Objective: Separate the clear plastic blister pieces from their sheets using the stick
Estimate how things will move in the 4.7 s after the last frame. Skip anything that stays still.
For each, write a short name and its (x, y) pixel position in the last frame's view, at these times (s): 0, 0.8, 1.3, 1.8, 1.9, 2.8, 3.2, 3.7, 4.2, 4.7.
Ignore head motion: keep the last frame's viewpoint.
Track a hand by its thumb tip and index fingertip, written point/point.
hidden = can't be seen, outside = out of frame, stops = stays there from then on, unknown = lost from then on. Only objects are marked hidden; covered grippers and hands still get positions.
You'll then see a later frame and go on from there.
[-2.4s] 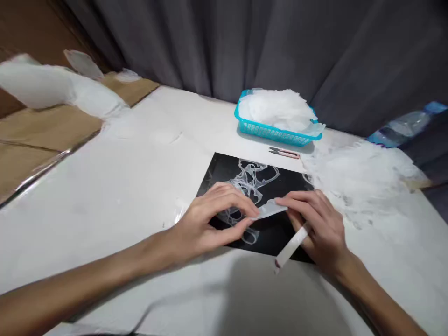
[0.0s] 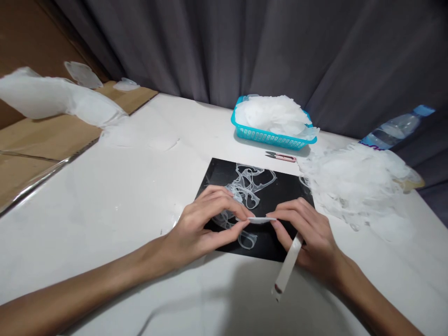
white stick: (288, 266) (307, 260) (308, 247) (291, 277) (291, 277) (302, 269) (298, 273) (277, 267) (277, 279) (277, 278)
oval clear plastic blister piece: (261, 220) (261, 227) (263, 225) (255, 229) (255, 228) (261, 223) (260, 222) (250, 227) stops
left hand: (245, 222)/(247, 223) (249, 225)/(244, 214) (258, 240)/(261, 208) (243, 232)/(255, 235) (242, 231)/(254, 234) (243, 225)/(254, 231) (245, 227)/(256, 221) (246, 232)/(258, 233) (246, 229)/(251, 227) (249, 234)/(255, 232)
right hand: (277, 220)/(269, 219) (279, 221)/(277, 228) (276, 218)/(277, 225) (268, 235)/(265, 231) (269, 235)/(267, 231) (282, 227)/(281, 227) (279, 229)/(277, 228) (265, 228)/(263, 226) (264, 235)/(263, 231) (263, 235)/(261, 232)

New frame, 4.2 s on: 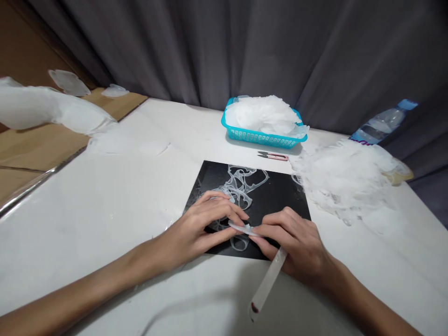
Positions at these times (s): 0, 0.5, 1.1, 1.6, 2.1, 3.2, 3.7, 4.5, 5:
white stick: (269, 280) (269, 279) (272, 269) (270, 279) (267, 273) (268, 273) (268, 277) (270, 272) (270, 267)
left hand: (238, 231)/(242, 229) (240, 236)/(246, 234) (235, 227)/(232, 228) (236, 229)/(238, 230) (235, 231)/(235, 235) (239, 233)/(236, 237) (246, 240)/(239, 231) (244, 231)/(243, 221) (242, 229)/(240, 228)
right hand: (256, 236)/(254, 233) (255, 237)/(253, 233) (260, 227)/(259, 228) (258, 233)/(255, 229) (254, 232)/(252, 222) (255, 231)/(254, 225) (253, 236)/(256, 234) (255, 231)/(259, 232) (257, 227)/(256, 228)

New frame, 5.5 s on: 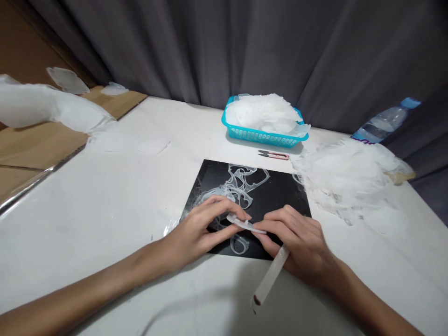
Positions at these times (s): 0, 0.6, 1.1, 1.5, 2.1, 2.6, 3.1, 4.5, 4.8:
white stick: (272, 274) (268, 258) (266, 253) (265, 253) (261, 257) (259, 259) (259, 259) (268, 252) (267, 253)
oval clear plastic blister piece: (246, 224) (247, 225) (248, 223) (252, 229) (252, 236) (255, 239) (255, 238) (248, 224) (247, 225)
left hand: (239, 226)/(245, 221) (235, 227)/(249, 221) (239, 226)/(251, 222) (240, 232)/(254, 229) (248, 239)/(253, 238) (255, 248)/(259, 244) (253, 247)/(256, 244) (234, 227)/(241, 228) (237, 227)/(240, 227)
right hand: (258, 230)/(257, 229) (262, 221)/(258, 219) (259, 222)/(256, 219) (261, 222)/(254, 222) (261, 227)/(251, 228) (260, 229)/(246, 228) (261, 227)/(248, 225) (266, 220)/(256, 214) (265, 221)/(255, 214)

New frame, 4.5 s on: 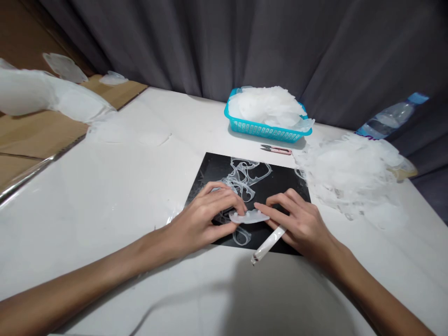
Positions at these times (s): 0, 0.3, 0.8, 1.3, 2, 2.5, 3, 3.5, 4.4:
white stick: (269, 244) (269, 244) (268, 243) (268, 244) (269, 268) (269, 267) (272, 255) (266, 270) (224, 242)
oval clear plastic blister piece: (249, 217) (248, 217) (247, 215) (247, 215) (241, 220) (241, 220) (242, 217) (243, 220) (212, 141)
tangle of clear plastic trimmings: (236, 186) (236, 186) (236, 186) (236, 186) (236, 186) (236, 186) (236, 186) (236, 186) (221, 195)
left hand: (236, 219)/(242, 220) (238, 219)/(242, 219) (240, 219)/(243, 219) (237, 218)/(242, 218) (242, 221)/(248, 220) (242, 220)/(248, 219) (236, 217)/(249, 215) (244, 220)/(253, 221) (207, 146)/(217, 144)
right hand: (268, 212)/(258, 207) (266, 213)/(257, 206) (262, 216)/(257, 208) (262, 216)/(256, 209) (257, 230)/(252, 220) (257, 228)/(253, 217) (264, 216)/(259, 213) (255, 228)/(254, 222) (223, 221)/(225, 214)

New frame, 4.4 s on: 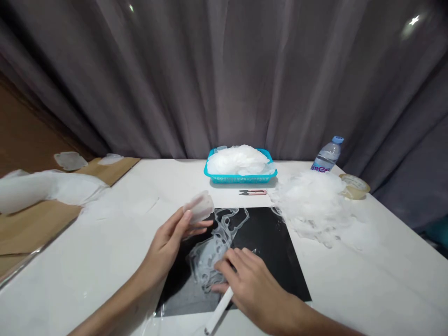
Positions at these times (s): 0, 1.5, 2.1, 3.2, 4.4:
white stick: (219, 310) (319, 202) (286, 240) (263, 292) (272, 290)
lobed clear plastic blister piece: hidden hidden hidden (212, 240) (233, 265)
left hand: (194, 214)/(204, 207) (220, 166)/(212, 150) (142, 192)/(135, 192) (213, 228)/(216, 256) (221, 266)/(233, 269)
right hand: (217, 284)/(218, 275) (319, 186)/(334, 174) (285, 212)/(284, 208) (250, 258)/(244, 229) (249, 260)/(249, 265)

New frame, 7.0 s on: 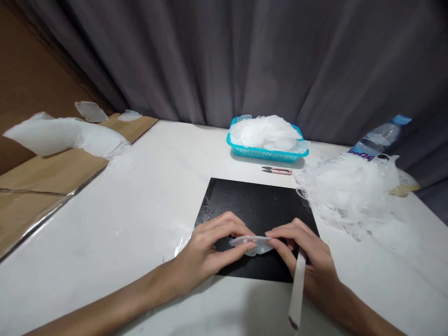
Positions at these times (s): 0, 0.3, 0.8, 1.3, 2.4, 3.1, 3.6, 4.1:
white stick: (298, 288) (295, 284) (284, 284) (294, 299) (322, 239) (281, 303) (289, 274) (290, 294)
lobed clear plastic blister piece: (253, 245) (251, 243) (249, 245) (249, 249) (232, 238) (245, 246) (249, 234) (252, 243)
left hand: (250, 246)/(253, 243) (246, 249)/(255, 244) (248, 254)/(258, 247) (249, 258)/(261, 248) (240, 240)/(231, 239) (244, 248)/(247, 250) (245, 241)/(242, 239) (247, 249)/(252, 248)
right hand: (273, 240)/(268, 239) (273, 238)/(268, 237) (267, 240)/(260, 234) (271, 246)/(261, 243) (307, 204)/(311, 185) (261, 247)/(250, 245) (267, 236)/(262, 220) (268, 241)/(262, 238)

